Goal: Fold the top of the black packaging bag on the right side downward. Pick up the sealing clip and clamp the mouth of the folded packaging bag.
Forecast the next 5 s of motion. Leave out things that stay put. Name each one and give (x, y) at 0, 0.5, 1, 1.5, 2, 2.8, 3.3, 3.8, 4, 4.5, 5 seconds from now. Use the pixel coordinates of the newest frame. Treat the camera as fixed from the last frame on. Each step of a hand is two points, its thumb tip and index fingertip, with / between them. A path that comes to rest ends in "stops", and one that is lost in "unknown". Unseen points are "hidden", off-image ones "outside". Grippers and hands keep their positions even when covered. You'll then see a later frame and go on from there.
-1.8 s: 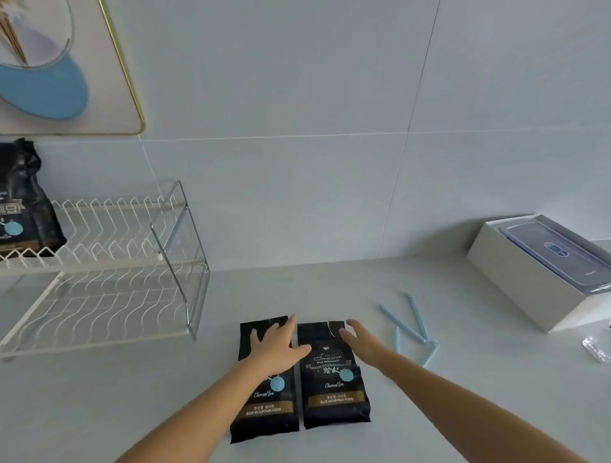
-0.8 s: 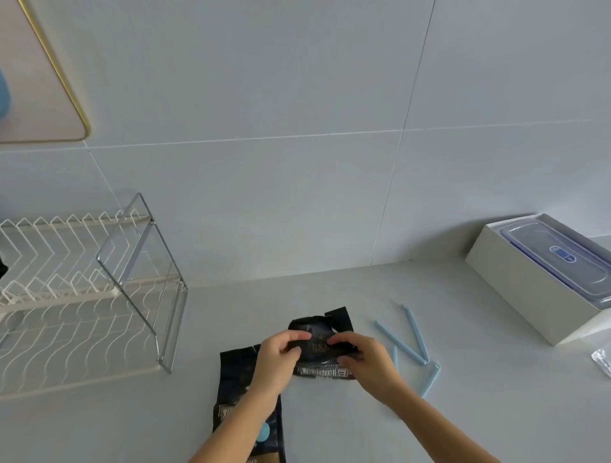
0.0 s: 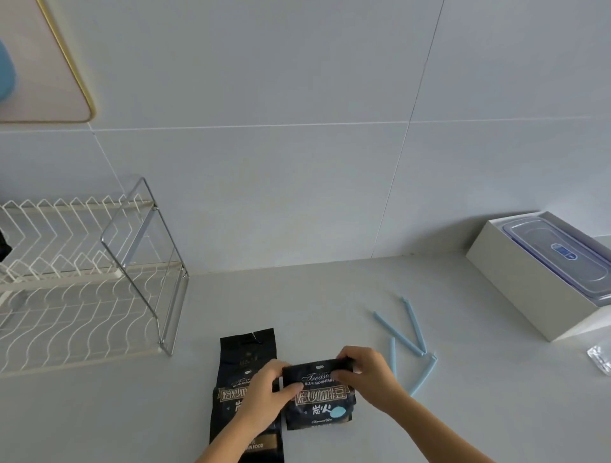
black coffee bag: (318, 394) (322, 399) (322, 399) (322, 399) (322, 400) (323, 402) (319, 415) (319, 416) (317, 417) (317, 421) (321, 416)
light blue sealing clip: (411, 372) (411, 372) (408, 380) (412, 325) (337, 353) (311, 375) (315, 373) stops
left hand: (303, 382)/(298, 372) (301, 380)/(304, 381) (299, 380)/(301, 388) (295, 378)/(290, 396) (296, 380)/(302, 385) (297, 382)/(301, 375) (296, 384)/(298, 380) (279, 383)/(278, 382) (278, 380)/(272, 386) (277, 381)/(268, 389) (278, 381)/(287, 383)
right hand: (333, 373)/(338, 371) (378, 383)/(393, 367) (402, 404)/(401, 395) (424, 356)/(422, 352) (364, 369)/(361, 363) (327, 376)/(320, 348) (280, 376)/(285, 363) (279, 375)/(285, 368) stops

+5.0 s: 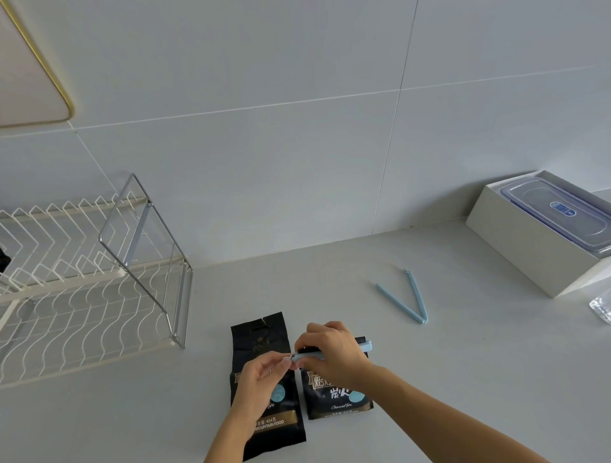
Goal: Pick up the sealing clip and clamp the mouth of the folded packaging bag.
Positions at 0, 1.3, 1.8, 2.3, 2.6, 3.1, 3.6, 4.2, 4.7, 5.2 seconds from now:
black coffee bag: (337, 389) (333, 393) (327, 398) (325, 400) (324, 399) (327, 398) (330, 401) stops
light blue sealing clip: (331, 351) (336, 359) (337, 362) (335, 363) (337, 366) (336, 368) (340, 375) (339, 374) (342, 376) (343, 377)
left hand: (292, 360)/(301, 361) (300, 355)/(304, 357) (298, 362)/(305, 356) (297, 366)/(303, 365) (299, 363)/(303, 362) (299, 365)/(305, 364) (306, 368)/(309, 370) (304, 375)/(305, 380) stops
right hand: (295, 357)/(297, 351) (301, 350)/(300, 352) (300, 357)/(301, 363) (294, 358)/(296, 359) (298, 361)/(300, 364) (294, 365)/(298, 362) (301, 361)/(306, 367) (297, 368)/(300, 367) (305, 367)/(312, 369) (306, 373)/(310, 375)

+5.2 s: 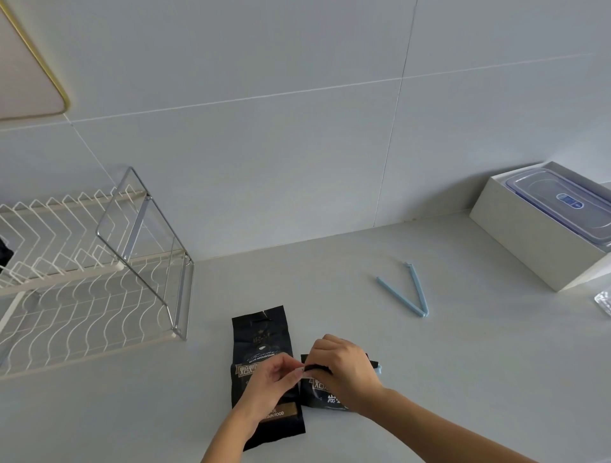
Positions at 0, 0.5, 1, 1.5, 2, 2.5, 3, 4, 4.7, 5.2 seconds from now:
black coffee bag: (330, 395) (327, 395) (330, 383) (343, 383) (357, 379) (355, 378) (352, 381) (334, 376) (333, 372) (340, 377)
light blue sealing clip: (341, 370) (338, 368) (325, 369) (340, 369) (333, 369) (332, 367) (330, 373) (332, 364) (329, 363) (337, 368)
left hand: (305, 370)/(306, 371) (304, 368)/(304, 370) (294, 368)/(306, 357) (355, 354)/(355, 346) (362, 359)/(358, 364) (362, 360)/(360, 349) (365, 369)/(358, 375) (315, 374)/(316, 365) (317, 350)/(314, 351) (336, 364)/(333, 359)
right hand: (304, 366)/(308, 368) (293, 361)/(307, 367) (306, 335)/(301, 341) (363, 335)/(345, 342) (367, 334)/(349, 335) (362, 337)/(351, 344) (372, 351)/(359, 350) (351, 360)/(354, 363) (345, 343)/(343, 339) (341, 354)/(343, 354)

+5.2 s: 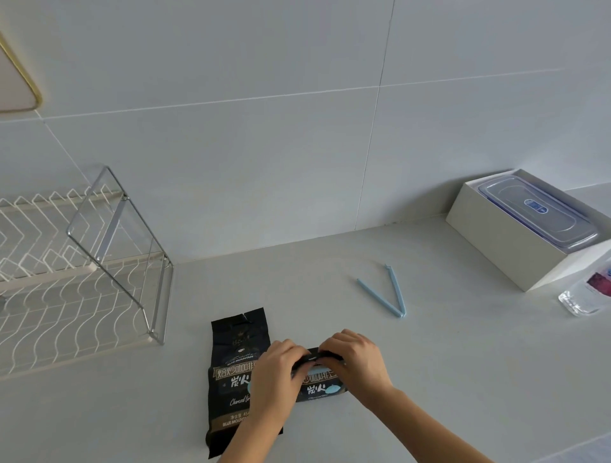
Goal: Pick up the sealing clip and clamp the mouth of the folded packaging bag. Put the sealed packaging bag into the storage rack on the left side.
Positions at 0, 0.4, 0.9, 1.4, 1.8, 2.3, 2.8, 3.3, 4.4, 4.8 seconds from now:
black coffee bag: (318, 377) (316, 377) (312, 364) (305, 321) (193, 234) outside outside outside stops
light blue sealing clip: (315, 369) (314, 368) (307, 354) (302, 312) (193, 218) outside outside outside stops
left hand: (315, 365)/(312, 359) (311, 363)/(311, 358) (265, 353)/(271, 354) (273, 330)/(274, 314) (139, 256)/(123, 216) outside outside outside (208, 360)/(197, 344) (221, 364)/(215, 358)
right hand: (319, 354)/(322, 355) (321, 352)/(323, 358) (343, 348)/(343, 351) (334, 312)/(325, 318) (233, 230)/(204, 240) outside outside outside (258, 342)/(272, 324) (256, 342)/(270, 339)

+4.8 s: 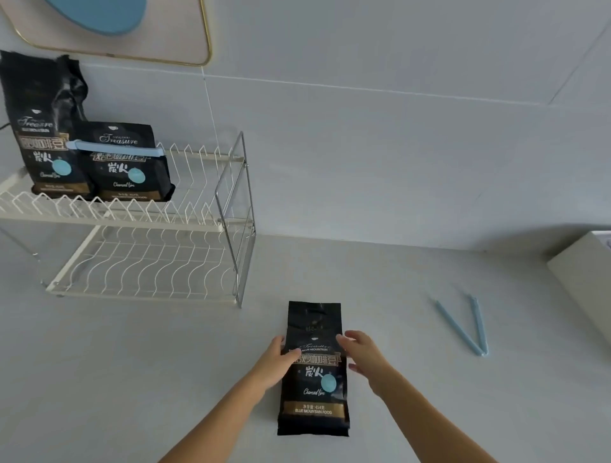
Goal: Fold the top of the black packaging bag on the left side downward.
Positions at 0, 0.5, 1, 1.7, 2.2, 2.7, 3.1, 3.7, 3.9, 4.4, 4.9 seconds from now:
black coffee bag: (314, 366) (326, 350) (344, 352) (371, 360) (363, 363) (364, 363) (366, 367) (364, 367) (367, 359) stops
light blue sealing clip: (469, 327) (469, 327) (469, 327) (469, 327) (469, 327) (469, 327) (469, 327) (469, 327) (469, 327) (469, 327) (444, 336)
left hand: (303, 347)/(293, 337) (321, 335)/(317, 324) (331, 335)/(335, 335) (346, 340)/(351, 342) (337, 336)/(339, 335) (332, 330)/(329, 330) (348, 347)/(348, 331) (351, 339)/(352, 340) (353, 336)/(355, 335) (353, 344)/(353, 339) (352, 341)/(354, 336)
right hand: (336, 336)/(344, 336) (342, 320)/(339, 326) (356, 341)/(358, 330) (385, 346)/(383, 334) (382, 343)/(377, 341) (398, 334)/(403, 331) (387, 353)/(385, 338) (378, 342)/(376, 339) (380, 337)/(378, 333) (438, 317)/(437, 307) (437, 366)/(443, 363)

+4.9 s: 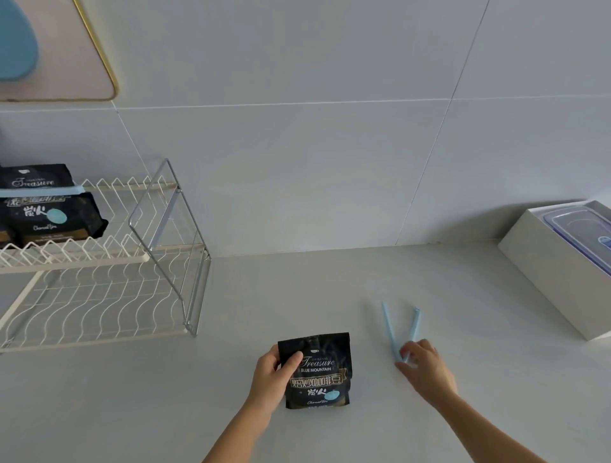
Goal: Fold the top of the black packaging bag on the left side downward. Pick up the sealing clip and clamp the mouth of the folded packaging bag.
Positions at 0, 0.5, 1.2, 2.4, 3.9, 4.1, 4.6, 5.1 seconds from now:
black coffee bag: (317, 371) (316, 374) (315, 377) (308, 388) (307, 386) (307, 387) (309, 393) (333, 380)
light blue sealing clip: (402, 334) (319, 324) (305, 350) (303, 354) (312, 361) (312, 364) (318, 368) (324, 360)
left hand: (300, 354)/(303, 349) (299, 356)/(302, 352) (298, 356)/(301, 350) (283, 371)/(289, 373) (283, 354)/(277, 372) (284, 351)/(277, 367) (290, 363)/(282, 370) (340, 347)/(339, 333)
right hand: (397, 365)/(402, 362) (355, 335)/(357, 335) (336, 349)/(340, 328) (269, 353)/(271, 353) (284, 355)/(290, 358) (282, 351)/(287, 353) (282, 369)/(292, 370) (347, 319)/(332, 323)

